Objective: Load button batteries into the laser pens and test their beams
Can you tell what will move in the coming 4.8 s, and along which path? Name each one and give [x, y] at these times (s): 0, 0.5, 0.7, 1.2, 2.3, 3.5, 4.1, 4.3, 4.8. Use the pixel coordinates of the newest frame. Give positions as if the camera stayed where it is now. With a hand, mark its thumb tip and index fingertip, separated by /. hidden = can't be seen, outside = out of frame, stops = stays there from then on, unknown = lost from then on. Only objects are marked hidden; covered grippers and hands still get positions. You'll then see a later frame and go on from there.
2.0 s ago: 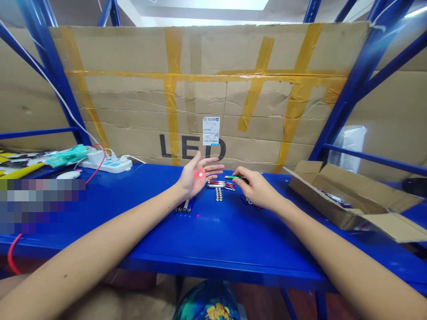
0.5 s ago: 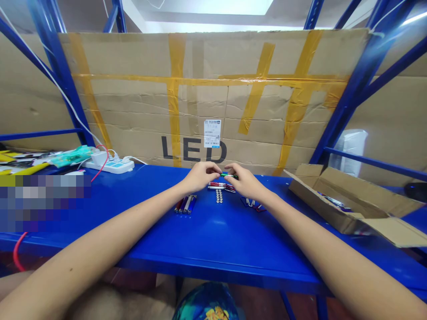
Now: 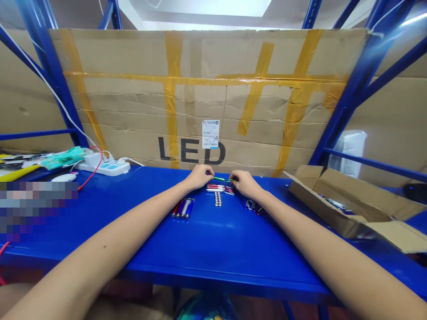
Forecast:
blue laser pen: [189, 208] [189, 208] [189, 208] [189, 208] [189, 208] [226, 203] [236, 183] [236, 182] [234, 188]
left hand: [214, 176]/[215, 177] [215, 180]/[214, 182] [208, 153]/[218, 161] [210, 150]/[225, 156] [208, 185]/[208, 187] [208, 219]/[205, 201] [219, 203]/[220, 205] [216, 205]/[217, 205] [208, 200]/[212, 201]
right hand: [234, 180]/[229, 180] [235, 185]/[227, 187] [227, 180]/[226, 179] [224, 180]/[224, 172] [235, 188]/[231, 191] [231, 210]/[228, 205] [239, 188]/[233, 177] [239, 189]/[233, 177] [236, 191]/[233, 191]

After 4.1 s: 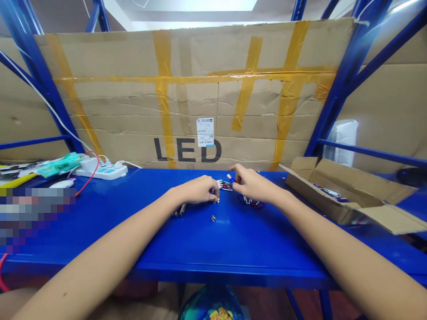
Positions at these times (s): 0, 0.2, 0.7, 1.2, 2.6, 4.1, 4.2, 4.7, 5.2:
blue laser pen: [233, 180] [233, 179] [231, 184] [230, 187] [230, 185] [228, 184] [228, 184] [229, 186] [228, 188]
silver button battery: hidden hidden [211, 200] [211, 200] [211, 200] [218, 183] [218, 183] hidden hidden
left hand: [217, 200]/[218, 202] [214, 202]/[215, 202] [206, 198]/[210, 198] [207, 200]/[210, 201] [208, 191]/[212, 195] [223, 185]/[226, 187] [223, 186]/[226, 187] [210, 203]/[211, 204] [209, 201]/[212, 202]
right hand: [235, 184]/[229, 174] [235, 184]/[229, 173] [232, 187]/[230, 188] [231, 192]/[229, 192] [235, 189]/[227, 188] [232, 192]/[228, 191] [233, 191]/[228, 190] [234, 192]/[228, 191] [231, 193]/[228, 194]

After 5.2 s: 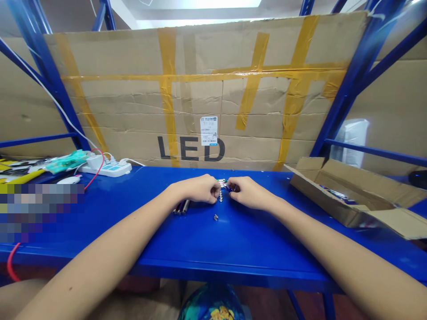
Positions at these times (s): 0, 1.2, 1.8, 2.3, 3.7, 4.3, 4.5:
blue laser pen: [232, 188] [233, 182] [231, 177] [232, 178] [232, 174] [208, 172] [211, 171]
small metal end cap: [216, 218] [217, 210] [221, 175] [225, 179] hidden hidden hidden
left hand: [212, 200]/[215, 201] [218, 209]/[220, 210] [224, 176]/[223, 178] [228, 178]/[226, 182] [225, 172]/[222, 173] [213, 160]/[214, 160] [223, 169]/[222, 166]
right hand: [234, 193]/[232, 194] [234, 186]/[230, 188] [232, 180]/[229, 176] [232, 178]/[229, 181] [240, 160]/[236, 166] [238, 199]/[243, 198] [237, 194]/[238, 195]

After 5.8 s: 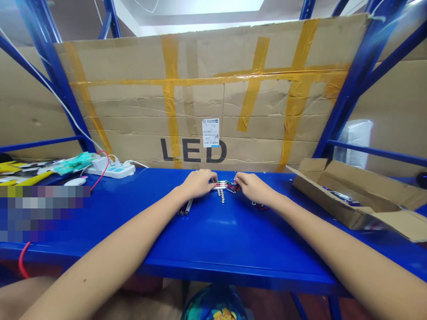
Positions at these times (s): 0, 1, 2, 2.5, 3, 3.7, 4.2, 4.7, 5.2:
blue laser pen: [213, 180] [208, 176] [206, 179] [206, 178] [207, 180] [221, 177] [221, 177] [227, 178] [228, 178]
left hand: [215, 183]/[216, 183] [208, 178]/[211, 179] [207, 182]/[210, 183] [208, 183]/[209, 182] [209, 186]/[211, 185] [224, 180]/[229, 178] [226, 179]/[227, 180] [226, 179]/[230, 177] [225, 180]/[226, 180]
right hand: [237, 180]/[238, 186] [239, 178]/[239, 185] [236, 178]/[234, 184] [235, 175]/[234, 180] [235, 178]/[235, 185] [229, 181]/[230, 184] [230, 178]/[235, 181] [235, 180]/[236, 183] [233, 182]/[234, 186]

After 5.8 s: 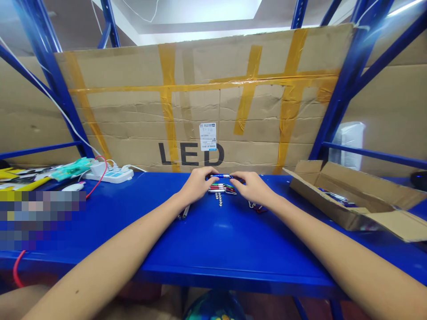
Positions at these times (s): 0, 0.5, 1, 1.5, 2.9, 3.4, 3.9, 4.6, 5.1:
blue laser pen: [221, 176] [230, 177] stops
left hand: [218, 177]/[219, 176] [209, 155]/[220, 162] [199, 152]/[220, 163] [201, 154]/[221, 164] [200, 152]/[220, 164] [200, 153]/[220, 164] [199, 153]/[220, 164] [199, 153]/[220, 164] [203, 154]/[222, 167]
right hand: [232, 179]/[228, 181] [236, 176]/[244, 183] stops

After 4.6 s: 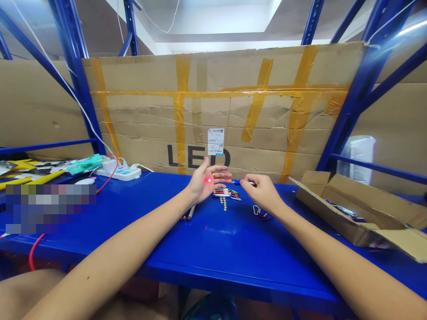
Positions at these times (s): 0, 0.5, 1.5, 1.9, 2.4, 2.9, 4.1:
blue laser pen: [238, 182] [237, 182] [225, 184] [224, 186] [224, 187] stops
left hand: [209, 156]/[228, 168] [212, 158]/[230, 171] [218, 184]/[220, 183] [216, 185]/[219, 186] [219, 186]/[223, 187] [199, 194]/[201, 195] [199, 211]/[199, 206]
right hand: [242, 181]/[251, 190] [241, 180]/[250, 191] [236, 184]/[231, 184] [235, 187]/[230, 187] [235, 187]/[231, 190] [229, 189]/[224, 192] [210, 219]/[213, 220]

